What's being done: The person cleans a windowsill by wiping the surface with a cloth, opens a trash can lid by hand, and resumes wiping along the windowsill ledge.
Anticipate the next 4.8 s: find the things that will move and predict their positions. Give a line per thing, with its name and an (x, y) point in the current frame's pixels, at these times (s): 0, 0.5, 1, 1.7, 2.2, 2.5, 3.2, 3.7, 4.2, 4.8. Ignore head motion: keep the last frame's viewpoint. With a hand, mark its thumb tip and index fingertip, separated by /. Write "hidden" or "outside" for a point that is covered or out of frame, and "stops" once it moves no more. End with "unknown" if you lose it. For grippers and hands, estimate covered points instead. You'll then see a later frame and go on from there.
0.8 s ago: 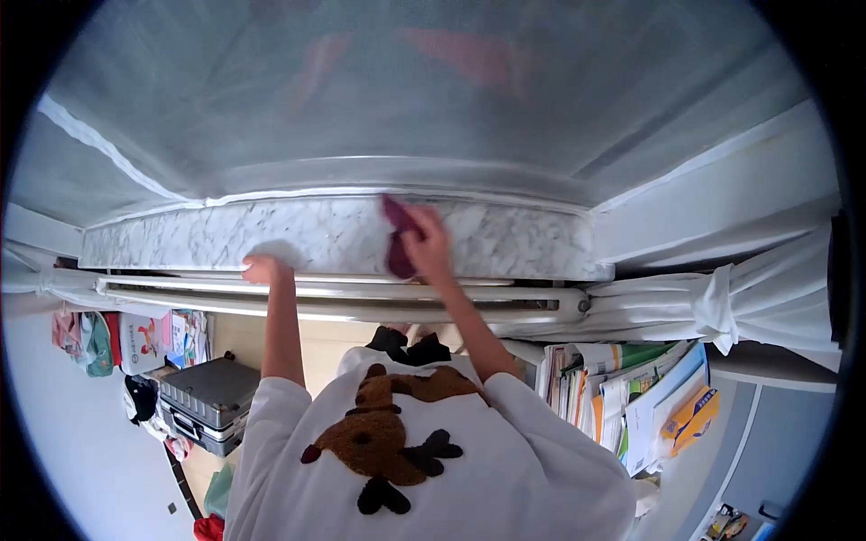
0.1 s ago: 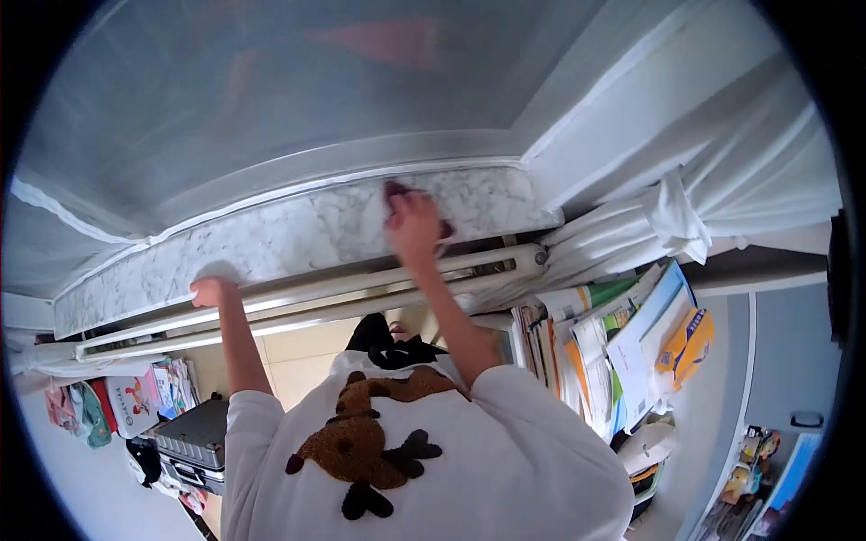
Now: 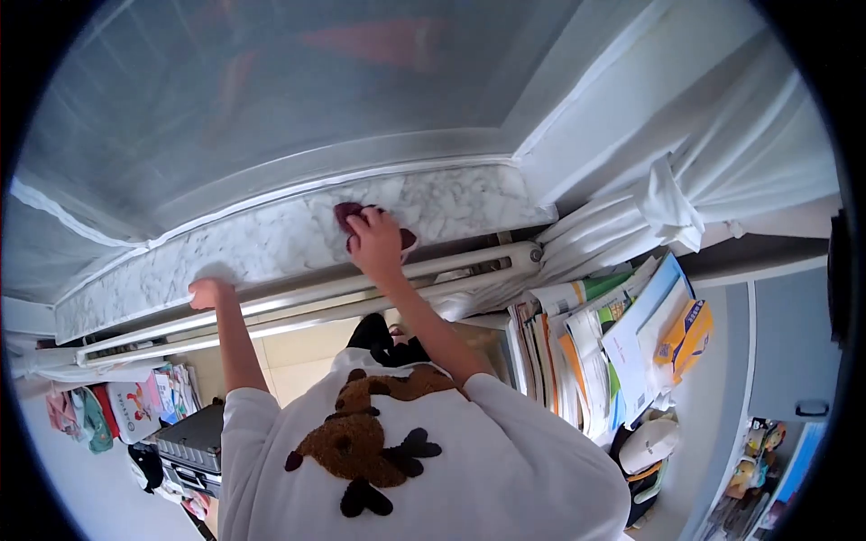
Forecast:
maroon cleaning cloth: (365, 226) (500, 221) (513, 194) (457, 194) (501, 189) (504, 209) (528, 225) (494, 201) (442, 203) (262, 231)
left hand: (192, 285)/(200, 292) (336, 222)/(344, 204) (363, 223)/(367, 212) (366, 223)/(370, 216) (364, 223)/(370, 218) (365, 222)/(370, 218) (367, 224)/(371, 217) (369, 225)/(371, 217) (365, 224)/(370, 218) (253, 311)/(271, 299)
right hand: (358, 235)/(356, 218) (498, 217)/(513, 202) (509, 177)/(516, 175) (449, 184)/(458, 179) (508, 176)/(512, 176) (518, 198)/(523, 200) (542, 218)/(552, 216) (493, 186)/(502, 180) (427, 188)/(439, 180) (252, 236)/(249, 222)

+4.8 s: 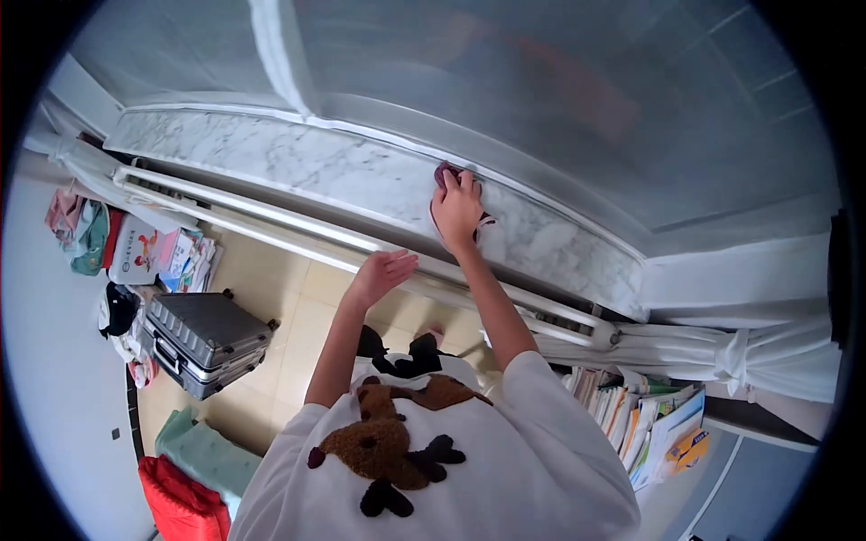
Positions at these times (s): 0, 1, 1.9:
maroon cleaning cloth: (456, 192) (428, 193) (231, 133)
left hand: (388, 252)/(410, 252) (309, 218)/(330, 210) (211, 214)/(225, 202)
right hand: (444, 190)/(448, 175) (417, 181)/(429, 171) (215, 132)/(222, 120)

